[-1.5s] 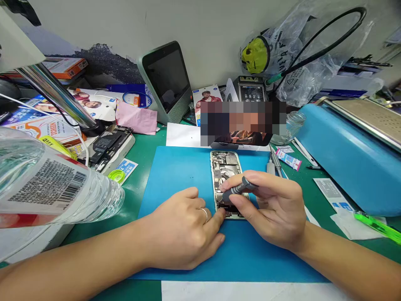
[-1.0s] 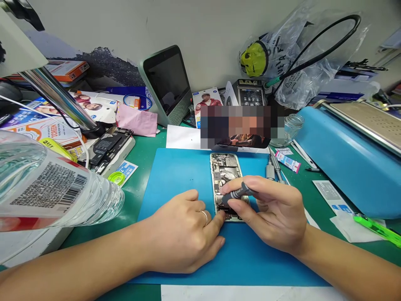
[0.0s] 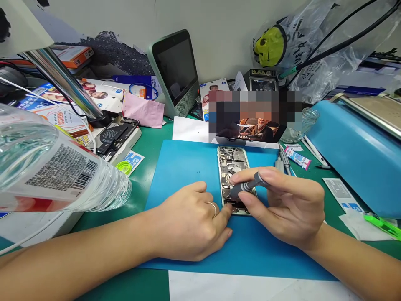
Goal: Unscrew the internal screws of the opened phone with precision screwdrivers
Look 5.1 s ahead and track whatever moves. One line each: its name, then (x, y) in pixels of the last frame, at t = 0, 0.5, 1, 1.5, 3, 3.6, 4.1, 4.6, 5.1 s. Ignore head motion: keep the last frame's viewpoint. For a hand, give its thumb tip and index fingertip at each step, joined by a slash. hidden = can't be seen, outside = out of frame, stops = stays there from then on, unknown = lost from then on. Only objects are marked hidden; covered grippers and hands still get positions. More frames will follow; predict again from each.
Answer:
right hand: (242, 189)/(262, 170) (241, 188)/(260, 169) (240, 192)/(261, 172) (239, 191)/(259, 173) (242, 193)/(266, 173) (244, 189)/(260, 161) (241, 188)/(251, 164) (240, 191)/(255, 163) (244, 189)/(259, 164)

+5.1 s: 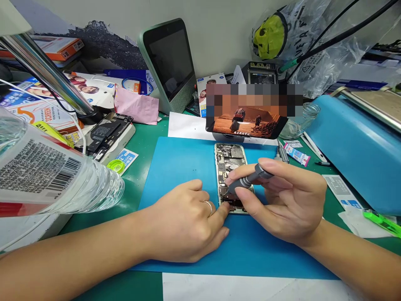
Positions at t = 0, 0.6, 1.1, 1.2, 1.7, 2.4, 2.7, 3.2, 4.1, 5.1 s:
grey precision screwdriver: (247, 180) (248, 181) (250, 180) (251, 179) (258, 172) (260, 183) (264, 172) (259, 175) (256, 174) (254, 175)
left hand: (230, 228)/(229, 205) (230, 228)/(229, 205) (230, 228)/(229, 205) (231, 229)/(229, 205) (218, 193)/(217, 187) (220, 194)/(216, 197) (208, 184)/(204, 189) (215, 195)/(217, 187) (224, 210)/(229, 203) (224, 209)/(229, 202)
right hand: (241, 186)/(257, 160) (241, 187)/(257, 160) (242, 187)/(268, 158) (242, 184)/(264, 157) (243, 181)/(278, 152) (246, 192)/(291, 168) (251, 179)/(293, 150) (248, 183)/(272, 153) (245, 183)/(266, 155) (248, 182)/(265, 154)

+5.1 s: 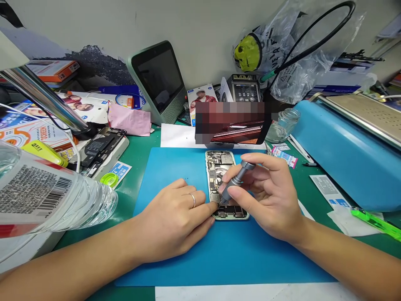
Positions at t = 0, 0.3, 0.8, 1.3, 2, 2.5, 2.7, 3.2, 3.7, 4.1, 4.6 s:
left hand: (213, 216)/(219, 208) (216, 216)/(218, 211) (214, 215)/(214, 213) (214, 212)/(213, 208) (215, 211)/(212, 213) (214, 214)/(212, 212) (214, 214)/(213, 209) (215, 215)/(213, 212) (215, 217)/(214, 215) (215, 214)/(213, 216) (209, 197)/(210, 201)
right hand: (232, 188)/(243, 161) (231, 194)/(245, 165) (236, 189)/(252, 163) (229, 190)/(239, 163) (231, 192)/(242, 166) (230, 189)/(241, 164) (230, 189)/(238, 165) (229, 190)/(239, 163) (230, 197)/(241, 169) (233, 197)/(245, 168) (237, 189)/(253, 161)

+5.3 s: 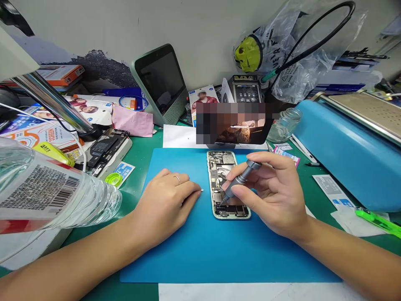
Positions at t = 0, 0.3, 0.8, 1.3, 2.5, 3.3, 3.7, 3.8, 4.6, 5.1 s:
grey precision screwdriver: (239, 180) (239, 180) (240, 180) (240, 180) (241, 180) (242, 179) (242, 178) (242, 176) (250, 177) (242, 174)
left hand: (199, 190)/(200, 193) (198, 189)/(200, 192) (202, 190)/(202, 194) (198, 188)/(199, 194) (216, 222)/(210, 224) (223, 240)/(201, 238) (222, 235)/(212, 230) (220, 234)/(216, 229) (212, 225)/(224, 213) (210, 209)/(216, 200)
right hand: (235, 187)/(249, 160) (235, 188)/(249, 161) (235, 188)/(249, 162) (236, 188)/(249, 162) (237, 188)/(250, 161) (237, 187)/(251, 161) (236, 186)/(251, 159) (237, 184)/(253, 157) (240, 185)/(263, 159) (234, 182)/(250, 158)

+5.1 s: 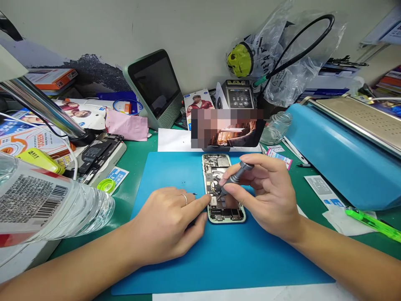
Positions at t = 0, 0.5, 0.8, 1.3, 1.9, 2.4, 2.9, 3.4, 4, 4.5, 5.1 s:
grey precision screwdriver: (235, 177) (237, 177) (236, 176) (236, 175) (236, 175) (238, 175) (239, 176) (239, 174) (239, 175) (251, 162) (266, 190)
small square silver metal plate: (213, 201) hidden hidden hidden hidden hidden (186, 165) stops
left hand: (204, 213)/(210, 204) (208, 225)/(226, 208) (208, 229)/(224, 212) (207, 223)/(220, 218) (211, 232)/(222, 213) (197, 187)/(195, 172) (197, 187)/(192, 170) (195, 187)/(188, 162) (196, 188)/(194, 164) (227, 228)/(226, 218) (262, 278)/(264, 250)
right hand: (228, 186)/(241, 161) (229, 184)/(246, 160) (230, 184)/(247, 160) (229, 183)/(246, 159) (230, 180)/(246, 157) (232, 180)/(249, 156) (232, 180)/(247, 157) (231, 180)/(248, 157) (231, 179)/(248, 156) (241, 169)/(264, 135) (256, 202)/(284, 176)

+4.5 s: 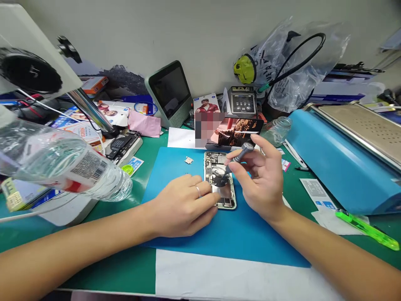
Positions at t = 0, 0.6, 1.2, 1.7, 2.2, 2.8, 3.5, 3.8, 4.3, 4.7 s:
grey precision screwdriver: (239, 157) (248, 179) (248, 183) (248, 176) (247, 175) (248, 175) (247, 181) (249, 180) (249, 181) (256, 179)
left hand: (216, 208)/(217, 202) (243, 253)/(248, 233) (242, 250)/(245, 232) (241, 250)/(245, 229) (241, 251)/(244, 230) (239, 253)/(246, 231) (237, 251)/(242, 232) (236, 250)/(242, 232) (237, 250)/(243, 232) (239, 253)/(246, 230)
right hand: (232, 163)/(249, 136) (242, 191)/(257, 166) (243, 195)/(255, 168) (242, 184)/(253, 159) (242, 183)/(254, 157) (241, 183)/(255, 156) (242, 188)/(253, 170) (243, 187)/(265, 188) (243, 188)/(264, 191) (248, 183)/(252, 156)

